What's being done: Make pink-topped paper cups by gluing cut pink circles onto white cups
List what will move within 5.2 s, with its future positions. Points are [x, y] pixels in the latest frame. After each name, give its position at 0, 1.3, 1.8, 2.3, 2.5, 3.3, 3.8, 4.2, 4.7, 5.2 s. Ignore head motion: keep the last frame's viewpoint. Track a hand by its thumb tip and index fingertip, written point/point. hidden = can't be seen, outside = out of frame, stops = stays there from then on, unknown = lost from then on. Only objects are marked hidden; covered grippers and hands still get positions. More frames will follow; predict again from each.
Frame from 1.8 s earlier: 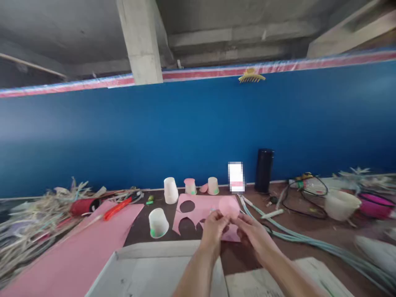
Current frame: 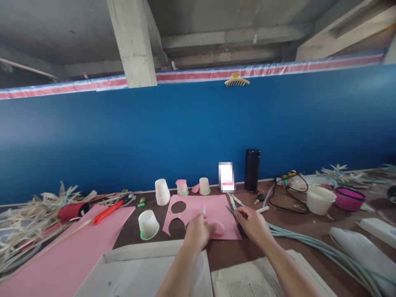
white paper cup with green rim: [148, 224] [148, 224] [149, 223] [206, 217] [216, 232] stops
white and pink glue stick: hidden [229, 211] [235, 206] [242, 203] [243, 203] [220, 212] [214, 213] [219, 210] [222, 213] [222, 212]
left hand: [214, 223]/[210, 217] [201, 203]/[198, 197] [159, 214]/[135, 209] [214, 219]/[204, 206] [225, 235]/[213, 217] [223, 242]/[212, 226] [219, 239]/[214, 226] [223, 240]/[213, 225] stops
right hand: [237, 212]/[235, 215] [231, 204]/[230, 209] [237, 201]/[236, 205] [243, 198]/[241, 203] [244, 197]/[242, 202] [217, 218]/[221, 222] [214, 218]/[215, 222] [218, 217]/[219, 217] [219, 218]/[221, 220] [220, 218]/[222, 220]

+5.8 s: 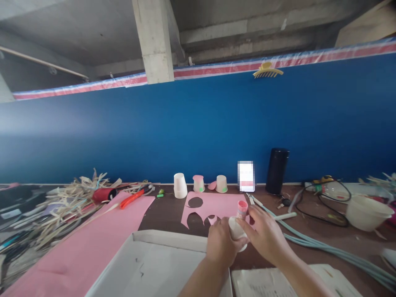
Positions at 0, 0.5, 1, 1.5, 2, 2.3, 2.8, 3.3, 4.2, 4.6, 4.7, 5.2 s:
white and pink glue stick: [242, 211] [240, 211] [247, 209] [239, 207] [248, 206] [250, 207] [247, 213] [237, 215] [237, 216] [234, 211] stops
right hand: [239, 217]/[242, 220] [238, 217]/[241, 219] [242, 215]/[243, 218] [235, 212]/[240, 216] [245, 211]/[251, 218] [246, 213]/[251, 218] [243, 219]/[249, 226] [234, 222]/[239, 225] [235, 223]/[239, 226] [233, 216]/[236, 219] [234, 214]/[237, 216] [232, 217]/[236, 221]

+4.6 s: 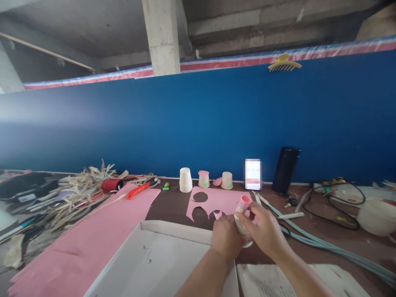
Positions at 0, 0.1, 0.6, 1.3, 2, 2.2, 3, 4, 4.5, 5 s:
pink paper circle: hidden hidden hidden hidden hidden hidden [242, 221] [242, 221] [242, 221] [246, 210]
white paper cup with green rim: [243, 230] [243, 230] [243, 231] [243, 230] [244, 229] [244, 228] [230, 214] [219, 210] [222, 213] [222, 213]
white and pink glue stick: [243, 207] [244, 205] [242, 207] [242, 205] [245, 201] [253, 199] [284, 214] [320, 242] stops
left hand: [249, 235]/[239, 223] [251, 236]/[239, 223] [248, 234]/[237, 223] [247, 233]/[238, 221] [251, 235]/[238, 223] [254, 236]/[238, 223] [236, 212]/[225, 203] [226, 206]/[214, 202] [229, 211]/[218, 208] [229, 212]/[218, 208]
right hand: [240, 212]/[243, 215] [242, 210]/[244, 212] [239, 212]/[243, 217] [238, 211]/[242, 216] [240, 207]/[246, 212] [246, 204]/[251, 210] [279, 209]/[281, 213] [253, 219]/[248, 210] [249, 218]/[249, 224] unknown

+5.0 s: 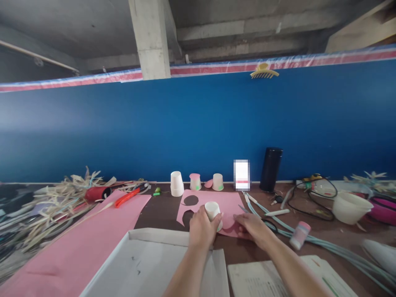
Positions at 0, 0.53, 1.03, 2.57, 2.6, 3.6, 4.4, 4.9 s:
pink paper circle: [235, 211] [239, 198] [228, 212] hidden hidden [228, 215] stops
white paper cup with green rim: [213, 215] [222, 220] [229, 226] stops
left hand: [219, 213]/[209, 211] [230, 221]/[217, 211] [237, 234]/[219, 210] [238, 235]/[223, 214] [237, 235]/[223, 215] [236, 232]/[220, 199] [232, 227]/[225, 203] [232, 228]/[230, 205]

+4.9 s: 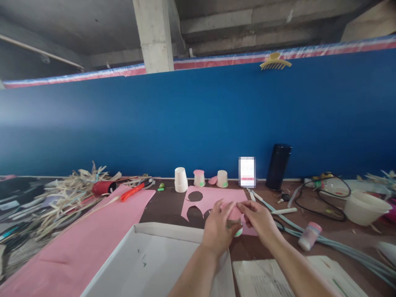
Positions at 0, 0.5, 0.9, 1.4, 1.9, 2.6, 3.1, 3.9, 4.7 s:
left hand: [237, 225]/[236, 202] [238, 225]/[236, 202] [240, 217]/[225, 196] [235, 212]/[225, 200] [234, 213]/[225, 201] [232, 208]/[222, 198] [222, 205]/[221, 202] [221, 205]/[226, 201] [222, 206]/[229, 203]
right hand: [238, 203]/[239, 207] [238, 204]/[238, 206] [238, 204]/[236, 204] [237, 205]/[235, 205] [238, 203]/[237, 205] [236, 209]/[235, 210] [235, 209]/[235, 210] [236, 209]/[231, 202] [236, 210]/[230, 203]

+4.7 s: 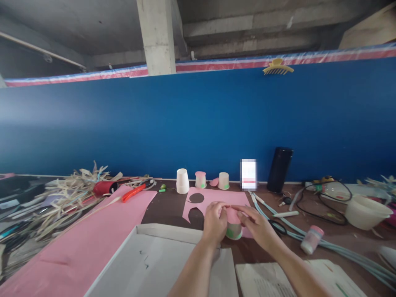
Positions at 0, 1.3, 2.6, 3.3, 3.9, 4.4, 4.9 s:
left hand: [224, 208]/[231, 206] [224, 207]/[230, 205] [230, 215]/[229, 204] [230, 214]/[229, 202] [230, 215]/[230, 203] [228, 210]/[227, 199] [231, 212]/[232, 201]
right hand: [238, 212]/[232, 205] [239, 210]/[232, 205] [235, 216]/[230, 206] [238, 216]/[233, 204] [237, 217]/[232, 204] [246, 212]/[241, 199] [240, 215]/[235, 201]

